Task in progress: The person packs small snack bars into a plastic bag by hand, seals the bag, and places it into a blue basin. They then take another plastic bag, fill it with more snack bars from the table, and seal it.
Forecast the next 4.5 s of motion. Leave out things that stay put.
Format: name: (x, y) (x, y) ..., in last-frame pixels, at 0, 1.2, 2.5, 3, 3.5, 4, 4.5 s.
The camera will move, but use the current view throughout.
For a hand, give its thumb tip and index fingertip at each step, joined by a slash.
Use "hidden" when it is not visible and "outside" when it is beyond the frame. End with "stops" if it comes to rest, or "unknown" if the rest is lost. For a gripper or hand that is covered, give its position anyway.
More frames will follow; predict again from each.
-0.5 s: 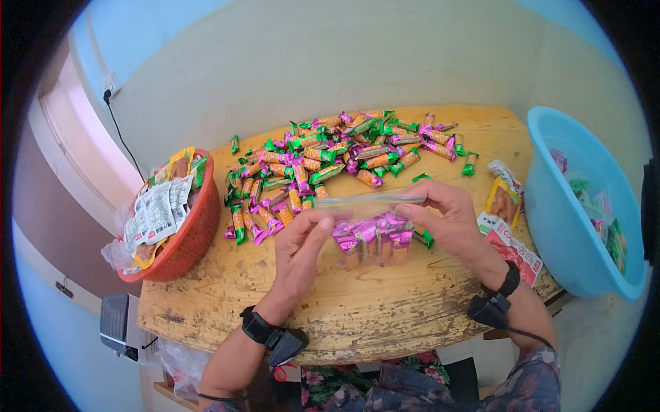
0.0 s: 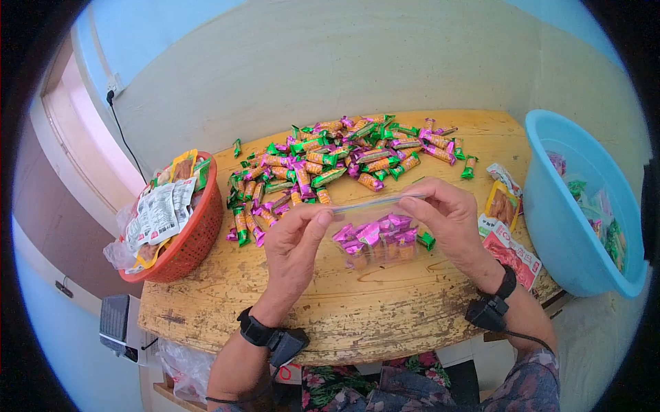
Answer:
left hand: (325, 218)/(333, 210) (341, 208)/(339, 204) (335, 206)/(331, 204) (341, 211)/(342, 213) (340, 207)/(347, 206) (342, 209)/(343, 190) (363, 225)/(365, 185)
right hand: (403, 204)/(399, 199) (415, 194)/(411, 193) (407, 196)/(404, 191) (410, 190)/(407, 187) (400, 205)/(399, 200) (399, 204)/(404, 205) (398, 214)/(399, 214)

